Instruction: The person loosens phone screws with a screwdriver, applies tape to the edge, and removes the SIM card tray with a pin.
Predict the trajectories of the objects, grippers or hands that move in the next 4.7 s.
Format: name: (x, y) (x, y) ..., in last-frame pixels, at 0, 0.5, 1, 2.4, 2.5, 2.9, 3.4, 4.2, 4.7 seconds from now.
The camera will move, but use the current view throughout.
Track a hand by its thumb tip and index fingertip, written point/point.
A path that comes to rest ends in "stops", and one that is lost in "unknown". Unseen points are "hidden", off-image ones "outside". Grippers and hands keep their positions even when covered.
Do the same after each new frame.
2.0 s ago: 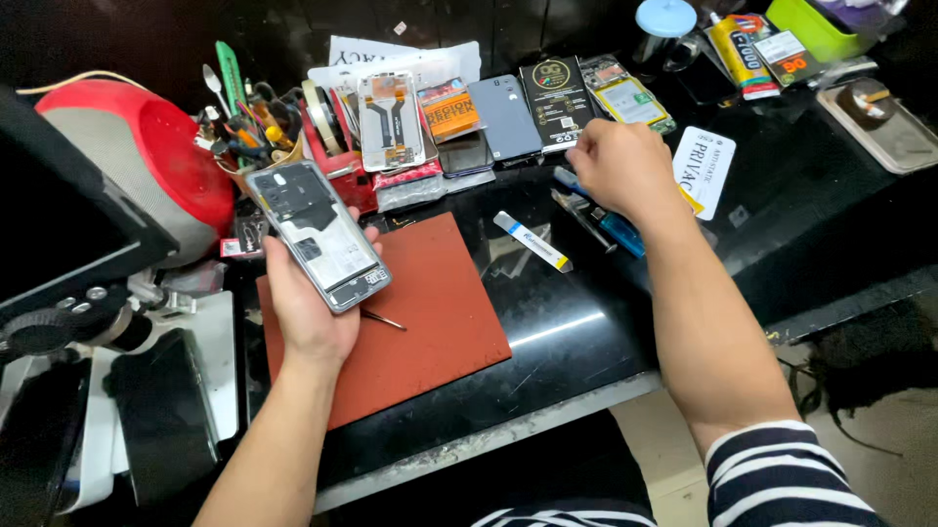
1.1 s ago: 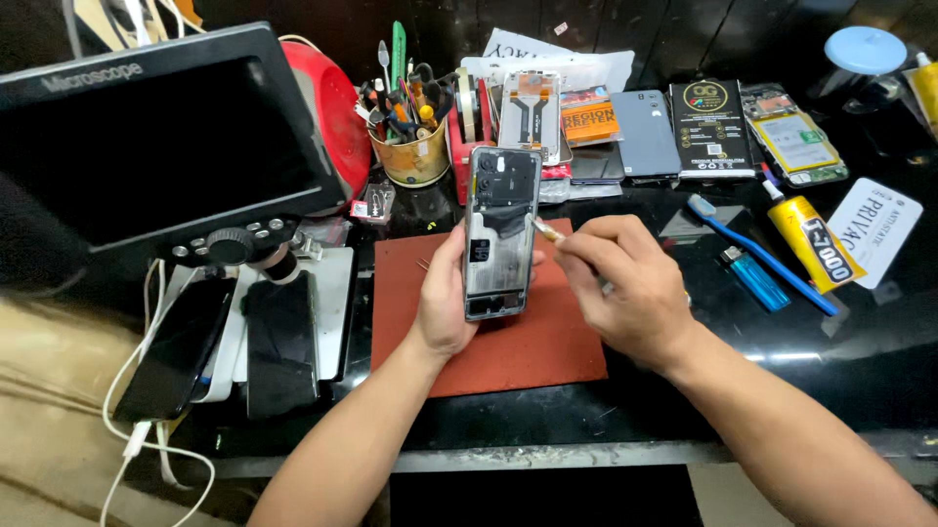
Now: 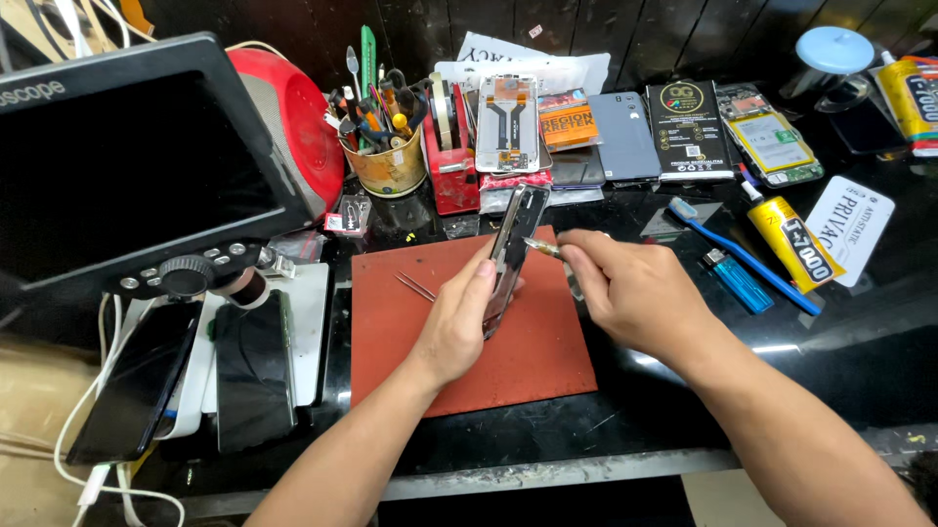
opened smartphone without back cover: (510, 259) (508, 254) (505, 253) (488, 247) (480, 245) (499, 257) (491, 252) stops
left hand: (487, 267)/(512, 232) (480, 257)/(508, 231) (478, 256)/(505, 231) (457, 235)/(507, 235) (448, 228)/(497, 226) (463, 244)/(514, 245) (456, 243)/(505, 240) (473, 253)/(504, 229) (468, 255)/(498, 230)
right hand: (573, 251)/(565, 241) (552, 257)/(548, 216) (558, 253)/(557, 216) (550, 249)/(547, 230) (561, 245)/(558, 228) (552, 246)/(546, 235) (566, 238)/(560, 229) (557, 253)/(561, 226) (580, 237)/(568, 220)

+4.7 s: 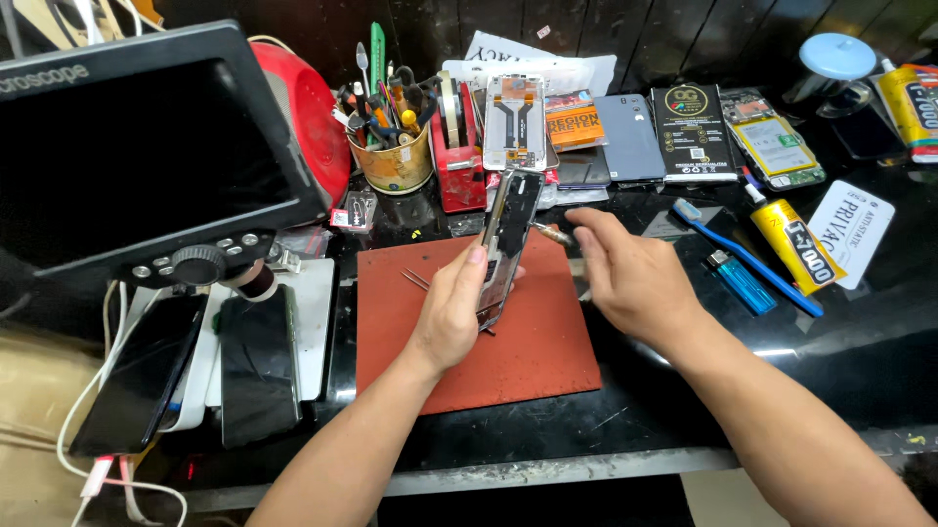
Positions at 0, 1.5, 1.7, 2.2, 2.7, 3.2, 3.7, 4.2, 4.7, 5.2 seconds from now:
opened smartphone without back cover: (507, 247) (505, 249) (502, 247) (423, 211) (408, 208) (444, 220) (496, 261) (500, 264) stops
pen-shaped metal-tipped tool: (570, 242) (572, 249) (567, 244) (538, 279) (520, 334) (604, 262) (572, 252) stops
metal tweezers: (422, 283) (422, 283) (422, 283) (422, 283) (480, 308) (581, 251) (578, 216) stops
left hand: (478, 253)/(506, 229) (479, 250)/(507, 225) (471, 249)/(501, 228) (391, 211)/(432, 189) (374, 209)/(409, 188) (410, 211)/(449, 194) (477, 255)/(497, 230) (485, 262)/(506, 231) (512, 262)/(528, 227) (505, 261)/(523, 225)
right hand: (588, 238)/(575, 221) (556, 253)/(560, 223) (561, 243)/(554, 230) (533, 291)/(533, 266) (521, 351)/(533, 347) (588, 281)/(610, 278) (562, 255)/(556, 228) (560, 255)/(553, 243) (566, 256)/(555, 247) (553, 260)/(554, 226)

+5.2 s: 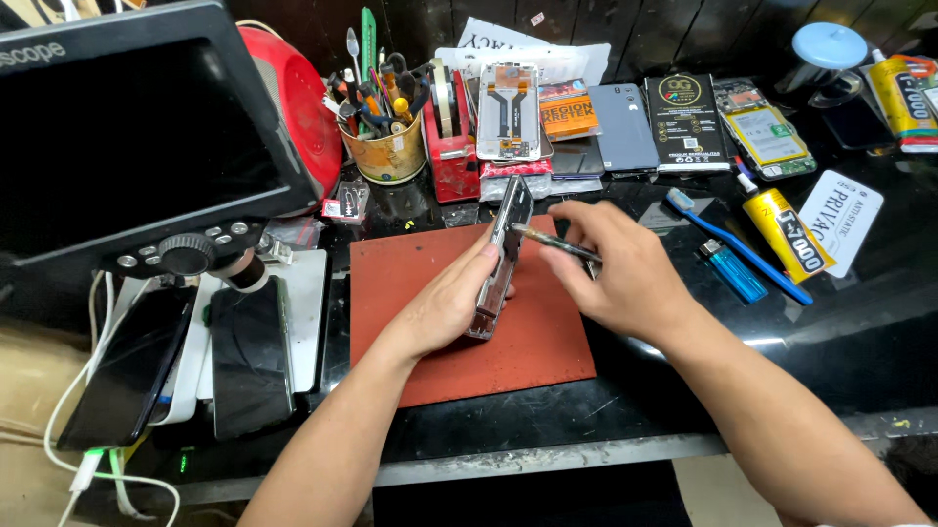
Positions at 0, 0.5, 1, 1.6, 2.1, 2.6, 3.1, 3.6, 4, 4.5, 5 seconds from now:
right hand: (549, 249)/(550, 214) (554, 244)/(544, 216) (556, 242)/(552, 219) (564, 237)/(554, 224) (561, 238)/(553, 225) (555, 243)/(546, 226) (573, 235)/(557, 223) (547, 252)/(546, 212) (551, 248)/(548, 210) (557, 232)/(545, 218) (545, 251)/(548, 216)

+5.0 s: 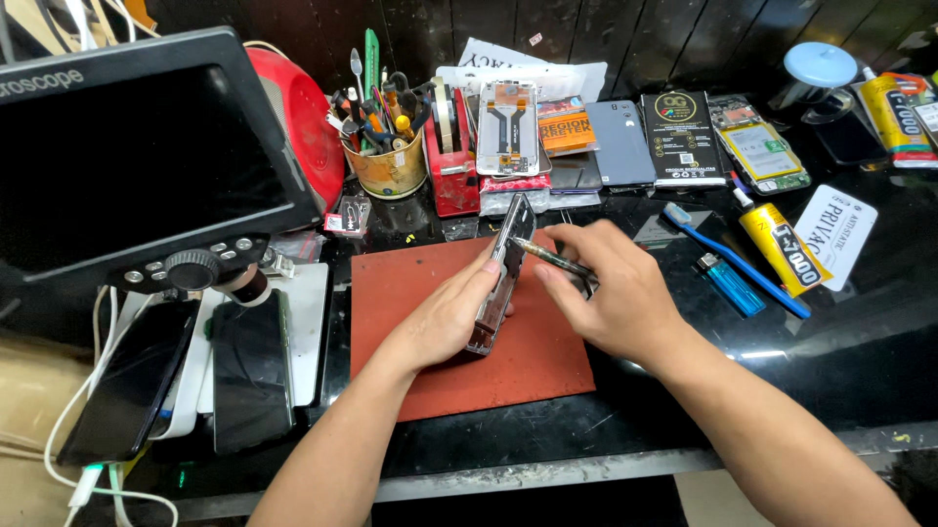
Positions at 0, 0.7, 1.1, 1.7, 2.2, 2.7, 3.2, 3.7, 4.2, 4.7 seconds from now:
opened smartphone without back cover: (501, 274) (485, 258) (470, 251) (458, 247) (458, 250) (461, 250) (440, 242) (446, 243) (478, 255) (501, 278)
pen-shaped metal-tipped tool: (557, 259) (589, 217) (569, 231) (557, 253) hidden hidden hidden hidden (567, 229) (588, 237)
left hand: (488, 271)/(512, 245) (453, 248)/(488, 220) (443, 241)/(468, 218) (429, 234)/(456, 218) (431, 236)/(452, 216) (430, 235)/(454, 215) (412, 231)/(431, 211) (417, 233)/(439, 211) (450, 245)/(473, 214) (477, 267)/(506, 241)
right hand: (541, 267)/(543, 233) (600, 229)/(590, 200) (564, 244)/(563, 212) (549, 254)/(545, 245) (628, 157)/(630, 157) (634, 154)/(630, 157) (542, 268)/(531, 266) (529, 264)/(529, 255) (557, 235)/(556, 203) (583, 238)/(572, 221)

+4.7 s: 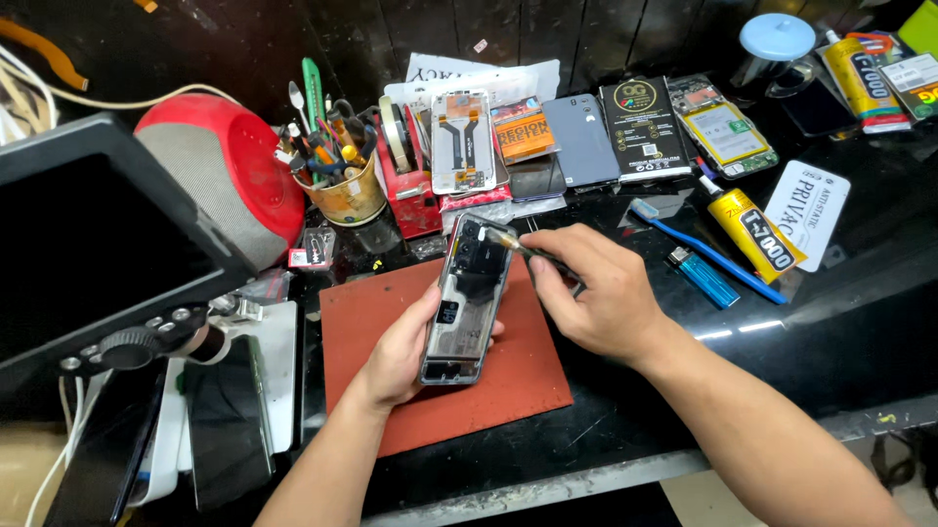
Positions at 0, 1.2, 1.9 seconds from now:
left hand: (439, 293)/(470, 260) (461, 300)/(487, 257) (455, 302)/(475, 258)
right hand: (537, 259)/(524, 242) (534, 272)/(520, 251) (523, 272)/(518, 232)

